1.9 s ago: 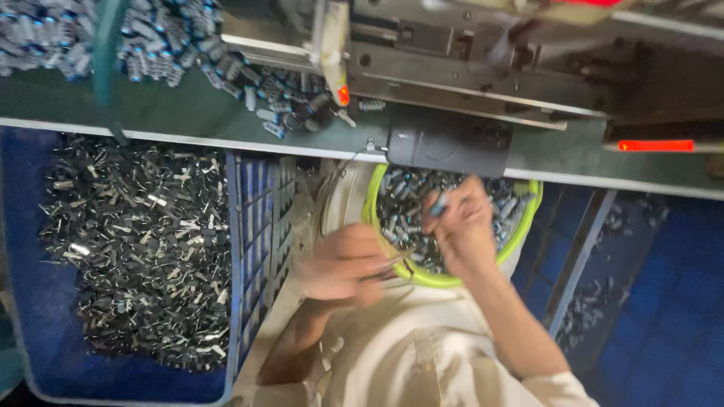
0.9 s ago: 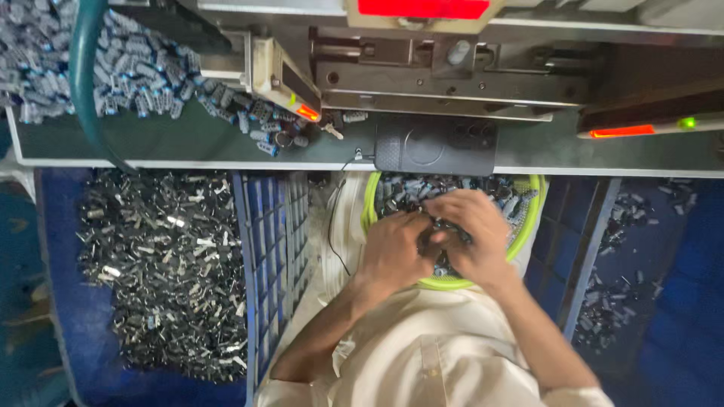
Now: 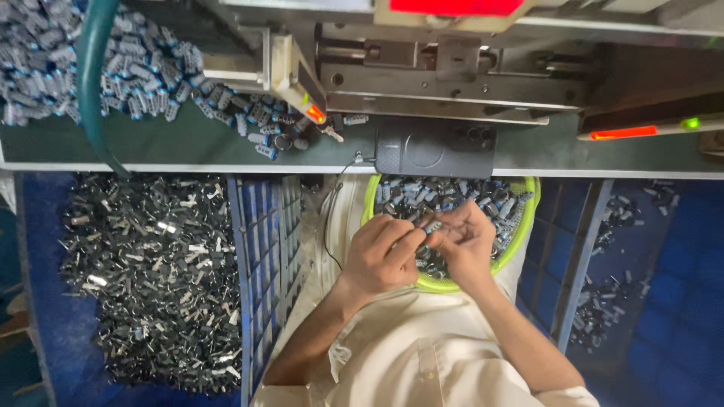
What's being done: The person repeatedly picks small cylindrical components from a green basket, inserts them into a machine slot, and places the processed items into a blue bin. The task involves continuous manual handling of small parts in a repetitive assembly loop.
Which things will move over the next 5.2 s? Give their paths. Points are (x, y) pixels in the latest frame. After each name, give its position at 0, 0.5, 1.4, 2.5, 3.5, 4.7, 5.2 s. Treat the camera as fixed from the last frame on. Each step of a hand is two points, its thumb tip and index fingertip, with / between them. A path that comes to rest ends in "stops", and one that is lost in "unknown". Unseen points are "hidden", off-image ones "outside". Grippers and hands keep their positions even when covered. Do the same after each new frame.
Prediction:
small gray-blue cylindrical component: (432, 226) (464, 49) (456, 61) hidden hidden hidden hidden
small gray-blue cylindrical component: hidden hidden (431, 223) (445, 57) hidden hidden hidden
small gray-blue cylindrical component: hidden hidden hidden (432, 229) (461, 54) hidden hidden
small gray-blue cylindrical component: hidden hidden hidden hidden (405, 225) (459, 63) hidden
small gray-blue cylindrical component: hidden hidden hidden hidden hidden (423, 221) (434, 151)
left hand: (406, 242)/(418, 232) (388, 234)/(398, 237) (417, 239)/(414, 226) (418, 238)/(421, 229) (414, 220)/(414, 215) (402, 236)/(412, 221) (373, 244)/(368, 231)
right hand: (429, 230)/(443, 219) (477, 54)/(487, 52) (436, 221)/(457, 208) (440, 238)/(437, 222) (478, 62)/(495, 60) (418, 235)/(435, 215) (503, 96)/(526, 78)

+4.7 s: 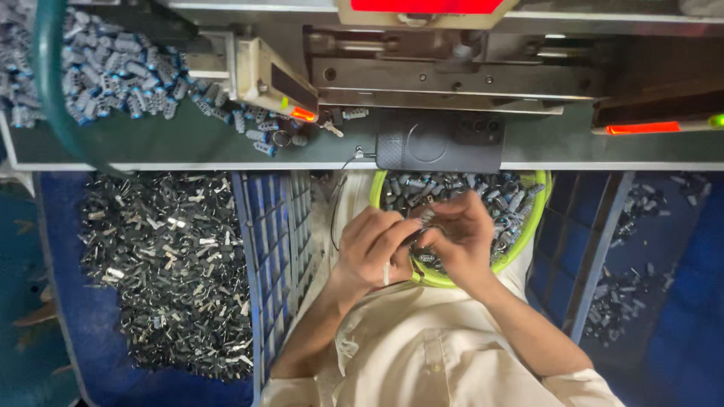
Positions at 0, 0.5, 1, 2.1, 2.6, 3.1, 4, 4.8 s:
small gray-blue cylindrical component: (427, 217) (436, 145) (452, 35) (443, 45) hidden hidden hidden hidden
small gray-blue cylindrical component: hidden hidden hidden (433, 238) (478, 180) (459, 38) (456, 37) hidden
small gray-blue cylindrical component: hidden hidden hidden hidden hidden hidden (432, 221) (456, 44)
left hand: (403, 234)/(413, 219) (375, 241)/(370, 228) (449, 179)/(440, 172) (435, 238)/(435, 233) (407, 234)/(407, 231) (384, 234)/(395, 240) (403, 244)/(416, 238) (415, 178)/(418, 177)
right hand: (422, 231)/(439, 211) (508, 87)/(531, 68) (480, 60)/(468, 37) (446, 238)/(449, 230) (468, 185)/(495, 174) (482, 43)/(473, 53) (425, 224)/(442, 212) (493, 53)/(483, 53)

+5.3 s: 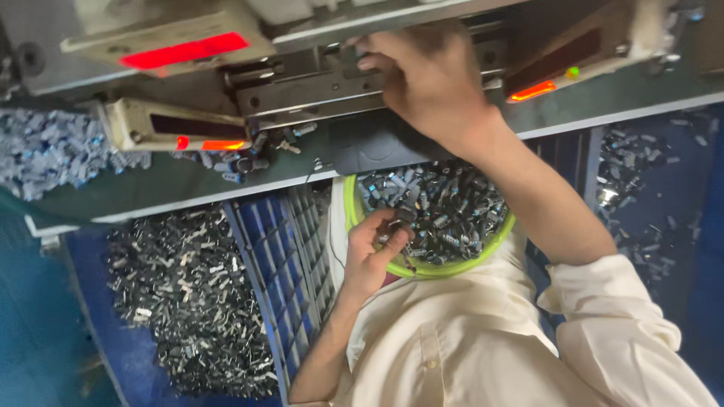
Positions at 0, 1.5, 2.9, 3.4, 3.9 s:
small gray-blue cylindrical component: (395, 224) (394, 42) hidden hidden hidden
small gray-blue cylindrical component: hidden (370, 218) (421, 191) hidden hidden
left hand: (407, 233)/(405, 219) (378, 215)/(370, 210) (334, 248)/(330, 232) (394, 221)/(378, 200) (385, 232)/(372, 202)
right hand: (388, 67)/(362, 43) (432, 52)/(420, 48) (422, 191)/(433, 180) outside (456, 28)/(457, 19)

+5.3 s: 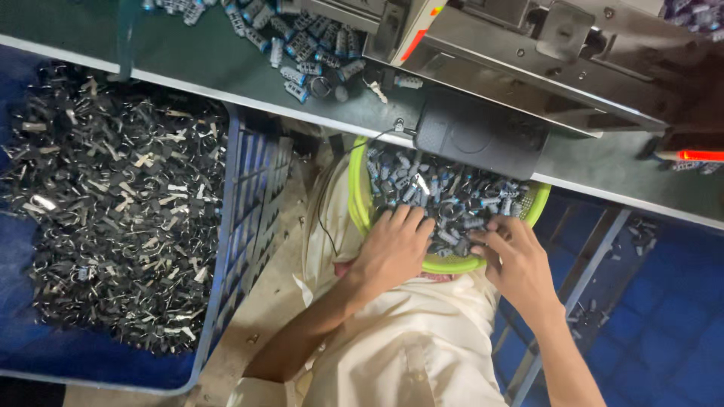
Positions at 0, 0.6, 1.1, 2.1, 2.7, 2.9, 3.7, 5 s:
small gray-blue cylindrical component: hidden hidden (459, 242) (612, 126) (594, 30) (581, 34) (573, 40) hidden
small gray-blue cylindrical component: hidden hidden hidden (431, 218) (407, 227) (412, 226) (481, 215) hidden
left hand: (426, 243)/(428, 227) (455, 248)/(464, 228) (444, 232)/(444, 222) (444, 220)/(442, 212) (433, 225)/(432, 233) (442, 227)/(438, 234) (415, 247)/(419, 230) (442, 219)/(440, 199)
right hand: (473, 250)/(472, 235) (526, 254)/(512, 230) (455, 255)/(469, 235) (599, 118)/(661, 127) (613, 39)/(642, 18) (596, 49)/(604, 33) (466, 226)/(498, 210) outside

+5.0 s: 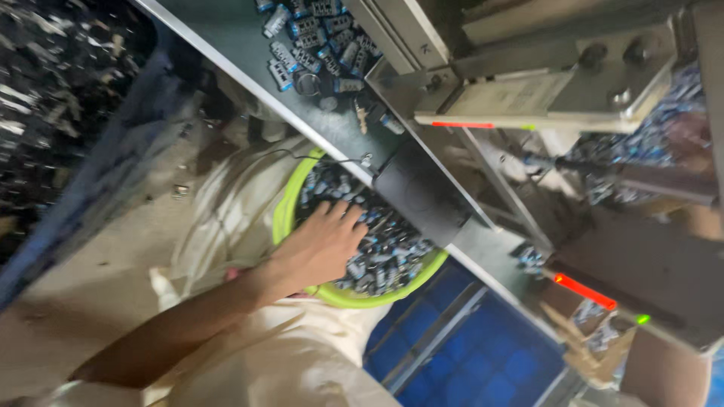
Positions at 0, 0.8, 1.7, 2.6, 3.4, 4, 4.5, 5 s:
small gray-blue cylindrical component: hidden hidden (531, 356) (384, 355) (377, 338) (378, 328) (385, 271) (400, 274)
left hand: (351, 249)/(356, 230) (372, 252)/(390, 227) unknown
right hand: (704, 129)/(722, 124) (677, 111)/(681, 101) (514, 351)/(541, 346) (374, 334)/(388, 341) (362, 323)/(369, 332) (369, 328)/(390, 329) (377, 277)/(394, 280) (520, 216)/(571, 209)

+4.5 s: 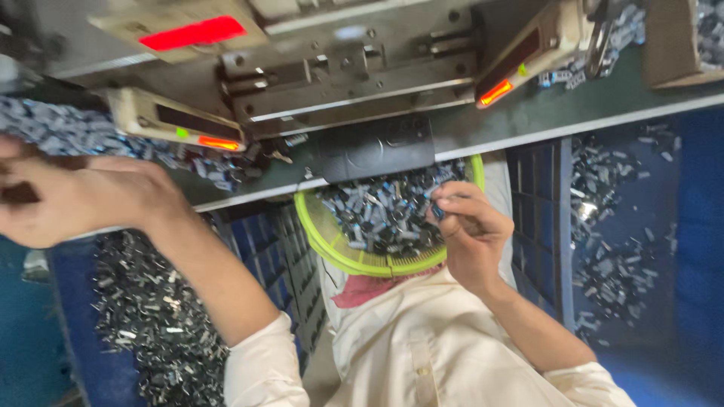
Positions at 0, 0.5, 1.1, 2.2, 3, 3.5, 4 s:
small gray-blue cylindrical component: (437, 209) (429, 205) (417, 199) hidden hidden hidden hidden
small gray-blue cylindrical component: hidden hidden hidden hidden (430, 234) (425, 203) (352, 58)
left hand: (11, 147)/(17, 159) (32, 92)/(14, 87) (93, 92)/(23, 80) (356, 249)/(354, 249) (414, 242)/(407, 233) (373, 237)/(368, 233) (358, 249)/(362, 248)
right hand: (441, 218)/(446, 210) (382, 96)/(362, 65) (414, 207)/(422, 177) (443, 220)/(419, 198) (435, 237)/(444, 225) (424, 209)/(437, 183) (370, 55)/(351, 50)

